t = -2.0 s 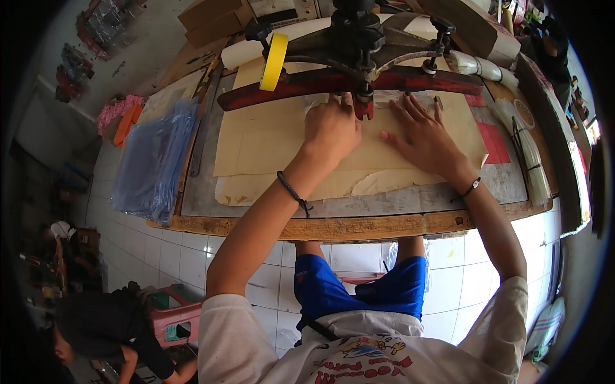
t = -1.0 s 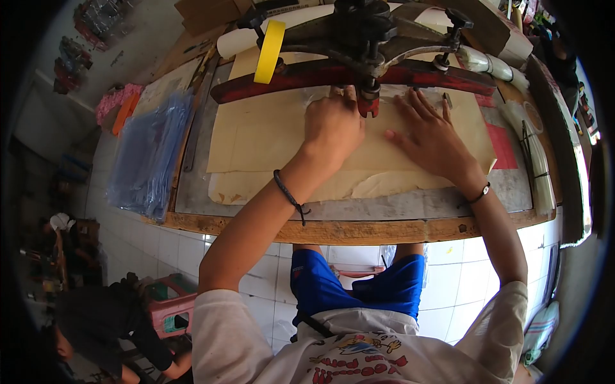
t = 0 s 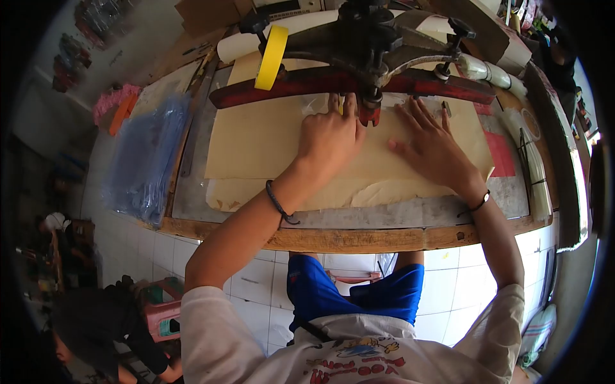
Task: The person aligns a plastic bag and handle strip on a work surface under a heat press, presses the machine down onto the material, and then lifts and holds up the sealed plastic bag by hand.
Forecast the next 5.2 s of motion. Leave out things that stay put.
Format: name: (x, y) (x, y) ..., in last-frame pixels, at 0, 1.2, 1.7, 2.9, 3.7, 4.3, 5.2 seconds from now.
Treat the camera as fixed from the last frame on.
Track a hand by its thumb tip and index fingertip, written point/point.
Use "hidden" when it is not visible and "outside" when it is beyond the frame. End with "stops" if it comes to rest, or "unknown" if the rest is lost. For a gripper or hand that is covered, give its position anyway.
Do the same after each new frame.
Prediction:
clear plastic bag: (384, 104) (385, 104) (388, 104) (380, 106) (382, 106) (382, 109) (350, 106)
left hand: (354, 122)/(339, 103) (356, 124)/(342, 105) (354, 124)/(340, 104) (340, 118)/(335, 104) (338, 125)/(338, 97) (324, 137)/(321, 103) (325, 115)/(282, 86)

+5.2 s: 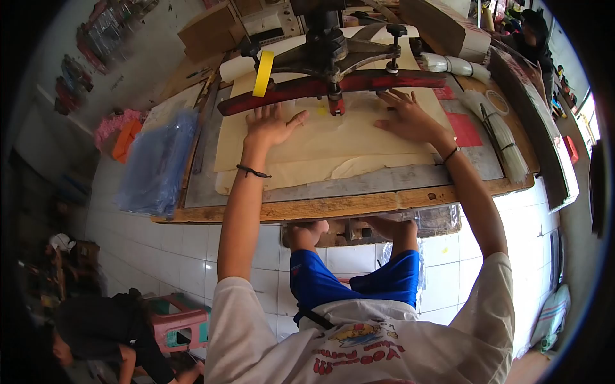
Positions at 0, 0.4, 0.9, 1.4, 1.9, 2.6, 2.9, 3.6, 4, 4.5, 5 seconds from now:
clear plastic bag: (327, 108) (324, 107) (322, 118) (324, 120) (320, 116) (297, 121) (294, 123) (276, 133) (267, 140) (263, 154) (266, 152)
left hand: (308, 116)/(274, 98) (296, 105)/(277, 92) (284, 108)/(281, 101) (281, 101)/(274, 94) (284, 103)/(268, 89) (265, 104)/(248, 94) (258, 105)/(244, 97) (230, 118)/(221, 120) (225, 137)/(216, 137) (217, 163)/(211, 155) (254, 169)/(248, 145)
right hand: (379, 124)/(380, 93) (381, 124)/(382, 98) (377, 134)/(372, 100) (376, 130)/(374, 96) (371, 134)/(373, 102) (355, 150)/(352, 110) (355, 152)/(349, 119) (328, 147)/(318, 129) (322, 157)/(320, 139) (321, 175)/(331, 142) (319, 187)/(312, 145)

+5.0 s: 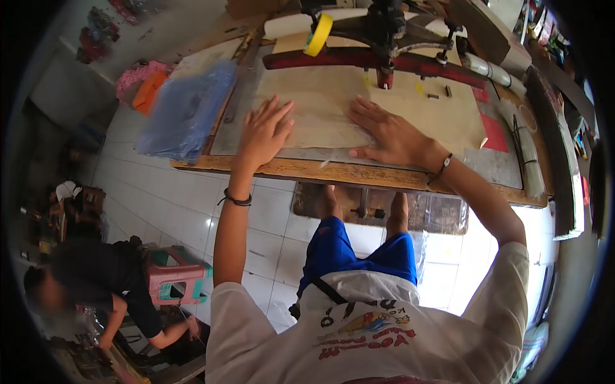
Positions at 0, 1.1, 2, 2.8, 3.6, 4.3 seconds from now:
left hand: (291, 125)/(288, 101) (300, 122)/(280, 100) (389, 197)/(420, 170) stops
right hand: (356, 153)/(355, 112) (368, 146)/(354, 118) (375, 104)/(379, 87) (379, 103)/(373, 79) (371, 100)/(372, 76) (369, 101)/(372, 78)

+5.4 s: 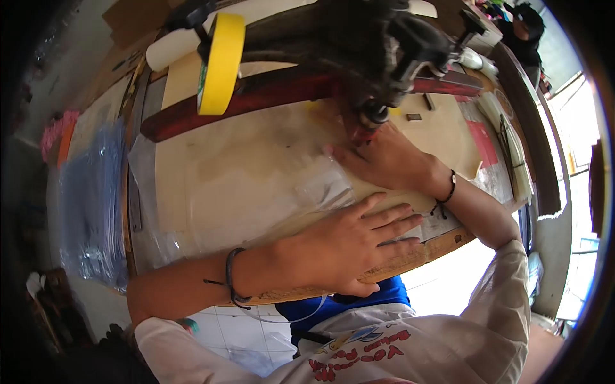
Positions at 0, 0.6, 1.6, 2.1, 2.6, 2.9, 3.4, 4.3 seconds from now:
right hand: (331, 154)/(332, 132) (336, 163)/(333, 122) (385, 153)/(402, 106) (381, 150)/(399, 103) (384, 145)/(401, 103) (384, 150)/(397, 103) (383, 154)/(395, 99) (382, 156)/(398, 103)

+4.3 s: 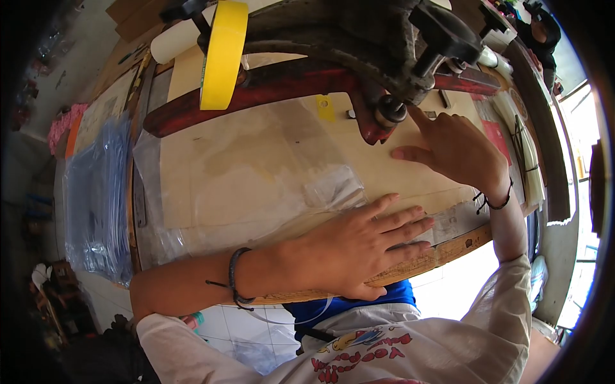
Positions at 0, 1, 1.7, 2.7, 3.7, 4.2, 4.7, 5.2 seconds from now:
left hand: (381, 291)/(429, 246) (383, 290)/(425, 245) (380, 286)/(422, 250) (373, 290)/(417, 268) (382, 292)/(413, 274) (379, 283)/(422, 254) (374, 286)/(416, 266) (373, 287)/(418, 263)
right hand: (396, 155)/(414, 100) (386, 215)/(402, 208) (355, 305)/(365, 285) (350, 301)/(371, 283) (352, 297)/(370, 283) (355, 299)/(369, 282) (356, 298)/(369, 281) (351, 300)/(375, 280)

